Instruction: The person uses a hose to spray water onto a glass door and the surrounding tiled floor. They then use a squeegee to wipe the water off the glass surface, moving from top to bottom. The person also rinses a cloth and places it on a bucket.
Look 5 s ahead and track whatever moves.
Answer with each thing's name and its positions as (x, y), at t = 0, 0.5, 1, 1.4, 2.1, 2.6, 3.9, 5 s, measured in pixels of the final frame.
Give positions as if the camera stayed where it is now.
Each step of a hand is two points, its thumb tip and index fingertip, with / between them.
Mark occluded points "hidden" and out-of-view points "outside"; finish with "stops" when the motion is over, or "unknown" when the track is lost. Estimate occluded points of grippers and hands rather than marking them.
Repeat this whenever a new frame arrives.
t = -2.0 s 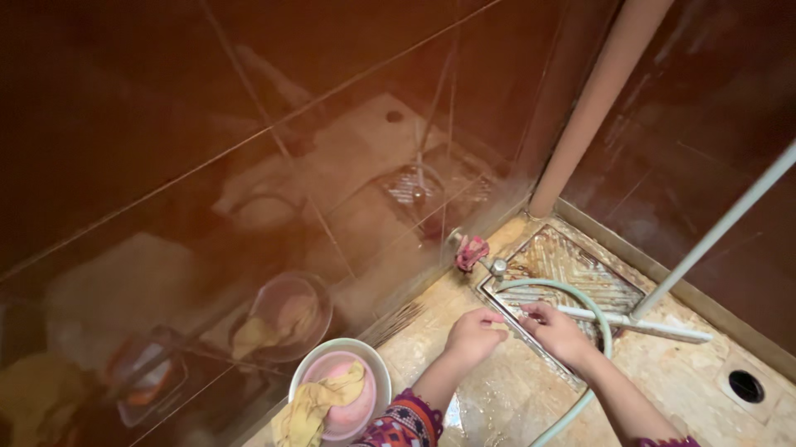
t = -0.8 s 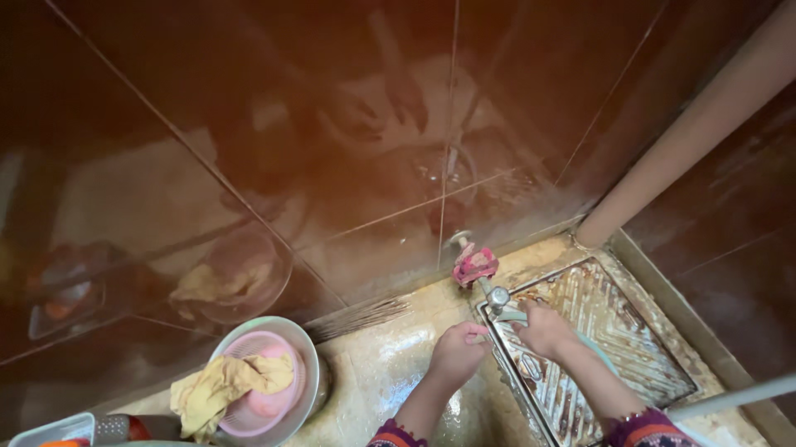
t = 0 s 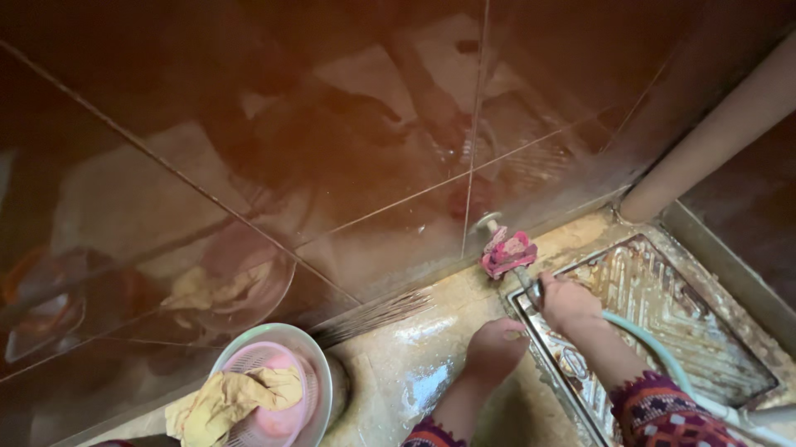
round metal tap knob: (542, 289) (529, 286) (537, 287) (542, 277) (552, 284) (552, 282) (558, 286) (562, 283)
left hand: (527, 339)/(522, 328) (516, 336)/(513, 327) (531, 328)/(528, 321) (546, 334)/(542, 327) (551, 336)/(544, 326) (547, 336)/(541, 326) (533, 348)/(525, 338) (532, 346)/(524, 334)
right hand: (535, 294)/(543, 283) (526, 292)/(539, 272) (531, 291)/(545, 277) (546, 297)/(534, 278) (539, 288)/(558, 275) (546, 289)/(547, 273) (551, 281)/(557, 268) (556, 280)/(569, 269)

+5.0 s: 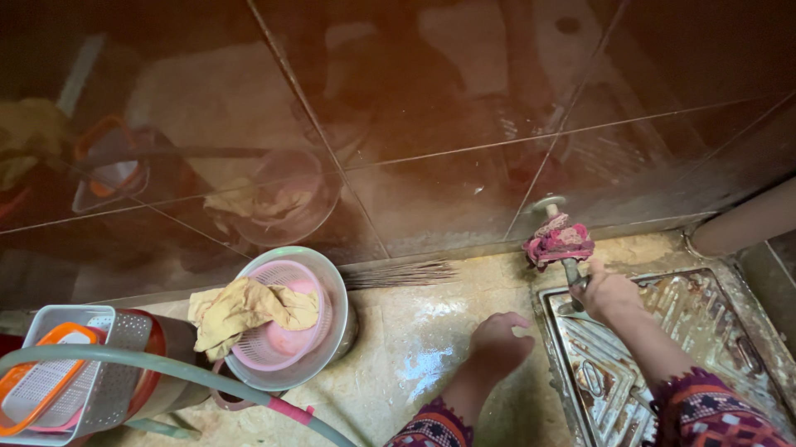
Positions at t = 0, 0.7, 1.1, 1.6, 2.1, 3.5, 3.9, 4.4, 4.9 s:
pale green garden hose: (180, 370) (180, 370) (180, 370) (180, 370) (167, 360) (219, 314) (237, 314) (200, 327) (192, 352)
round metal tap knob: (581, 289) (596, 301) (595, 316) hidden hidden hidden hidden hidden hidden
left hand: (527, 339)/(524, 326) (505, 348)/(501, 337) (446, 334)/(444, 321) (261, 347)/(259, 331) (167, 365)/(163, 358) (165, 383)/(167, 371) (164, 381)/(166, 371) (170, 365)/(162, 369) (101, 379)/(125, 368)
right hand: (575, 287)/(593, 281) (591, 287)/(603, 279) (461, 326)/(461, 294) (271, 345)/(268, 324) (186, 366)/(177, 341) (236, 320)/(217, 297) (240, 326)/(246, 313) (203, 329)/(218, 329) (207, 328)/(234, 341)

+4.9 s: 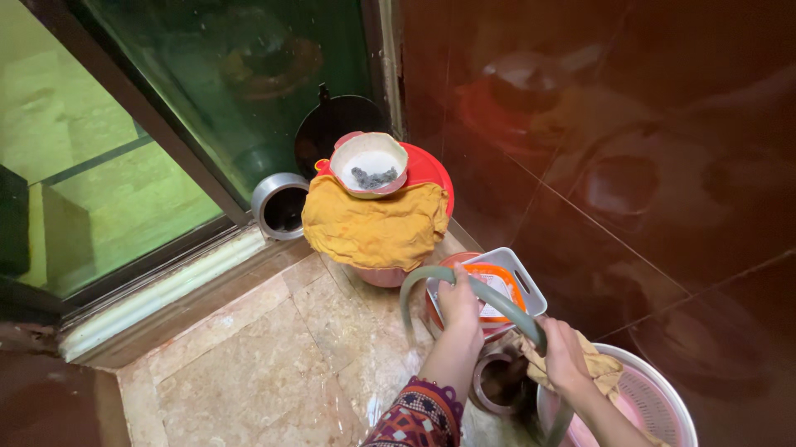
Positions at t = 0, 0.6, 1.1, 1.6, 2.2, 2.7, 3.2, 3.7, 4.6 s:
pale green garden hose: (520, 318) (486, 332) (450, 341) (431, 321) (410, 321) (334, 315) (312, 319) (291, 279) (291, 269)
left hand: (457, 265)/(466, 271) (475, 307)/(462, 295) (472, 371)/(432, 328) (357, 302)/(383, 310) (335, 266)/(330, 255) (349, 333)/(296, 307) (326, 337)/(298, 312) (166, 219)/(169, 217) (99, 183)/(133, 207)
right hand: (545, 316)/(540, 340) (512, 282)/(494, 324) (411, 306)/(403, 317) (418, 309)/(412, 332) (416, 275)/(408, 319) (275, 271)/(277, 278) (214, 254)/(215, 266) (208, 251)/(216, 276) (225, 257)/(237, 287)

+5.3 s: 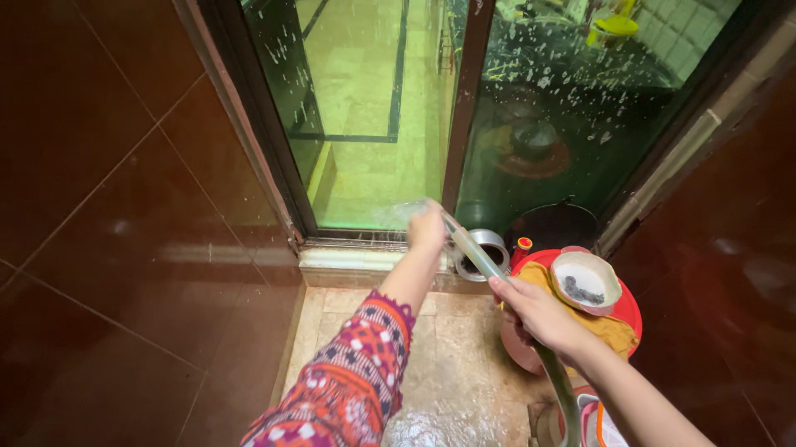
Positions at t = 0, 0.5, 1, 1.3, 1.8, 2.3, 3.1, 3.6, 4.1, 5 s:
pale green garden hose: (537, 340) (499, 333) (458, 317) (453, 306) (442, 302) (443, 312) (449, 325) (448, 335) (446, 341) (433, 317)
left hand: (438, 205)/(447, 218) (455, 238)/(463, 240) (452, 239)/(439, 235) (460, 247)/(447, 249) (448, 234)/(438, 237) (446, 238)/(435, 241) (433, 254)/(425, 260) (424, 271)/(420, 275) (434, 258)/(426, 264) (423, 225)/(411, 227)
right hand: (496, 282)/(501, 307) (477, 279)/(481, 306) (468, 267)/(462, 273) (448, 225)/(445, 234) (421, 190)/(426, 206) (419, 206)/(420, 209) (423, 242)/(415, 253) (420, 261)/(414, 284) (431, 258)/(422, 265) (408, 201)/(402, 206)

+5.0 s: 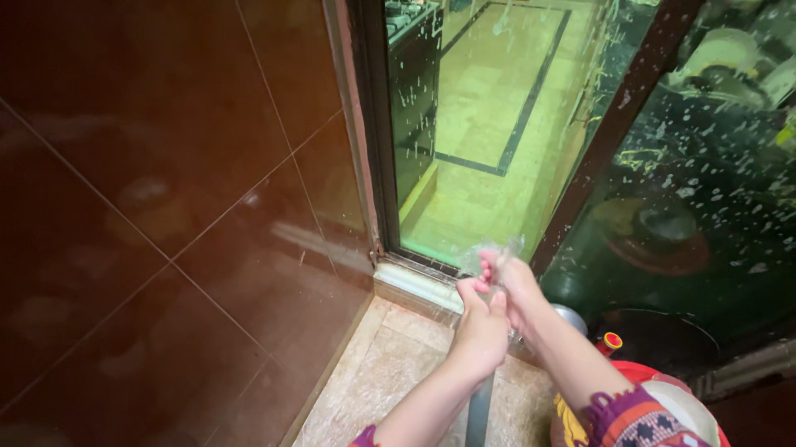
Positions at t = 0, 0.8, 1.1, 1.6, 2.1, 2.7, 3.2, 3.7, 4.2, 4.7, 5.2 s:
pale green garden hose: (480, 397) (502, 338) (516, 335) (538, 336) (534, 342) (535, 343) (527, 332) (488, 329) (472, 327) (476, 291) (483, 233)
left hand: (499, 294)/(485, 291) (505, 229)/(483, 226) (509, 216)/(502, 225) (497, 161)/(499, 185) (543, 213)/(548, 225) (507, 183)/(483, 200) (513, 213)/(516, 239) (518, 238)/(507, 204) (510, 243)/(510, 203) (521, 200)/(519, 160) (533, 141)/(534, 99)
right hand: (491, 256)/(482, 258) (502, 241)/(479, 253) (507, 252)/(499, 268) (519, 255)/(500, 272) (522, 252)/(508, 263) (512, 258)/(502, 277) (525, 238)/(513, 254) (518, 215)/(503, 228) (519, 187)/(507, 198) (525, 158)/(514, 151) (568, 93)/(555, 88)

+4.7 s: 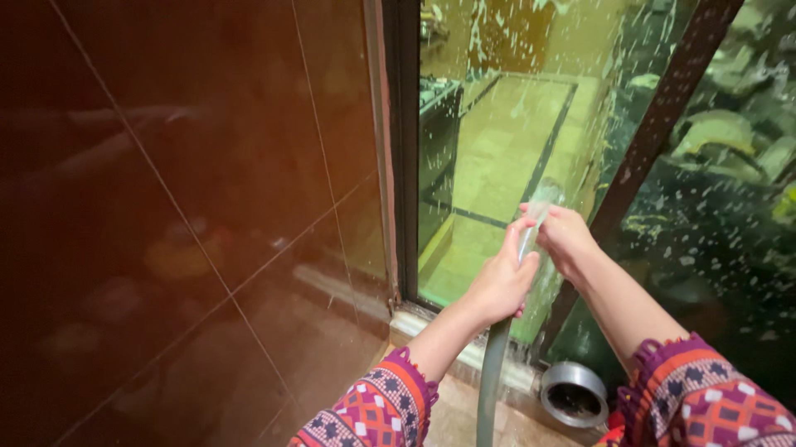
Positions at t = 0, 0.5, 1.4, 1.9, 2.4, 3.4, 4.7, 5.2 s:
pale green garden hose: (496, 341) (501, 286) (510, 249) (506, 266) (510, 286) (505, 305) (535, 315) (520, 297)
left hand: (535, 257)/(531, 221) (543, 205)/(542, 169) (564, 149)/(553, 106) (553, 149)/(543, 99) (555, 176)/(549, 122) (545, 220)/(537, 172) (607, 223)/(589, 182) (574, 211)/(572, 170)
right hand: (534, 216)/(523, 209) (570, 161)/(559, 155) (580, 138)/(563, 130) (568, 140)/(552, 129) (563, 184)/(544, 176) (572, 199)/(554, 188) (563, 138)/(551, 139) (570, 191)/(560, 186)

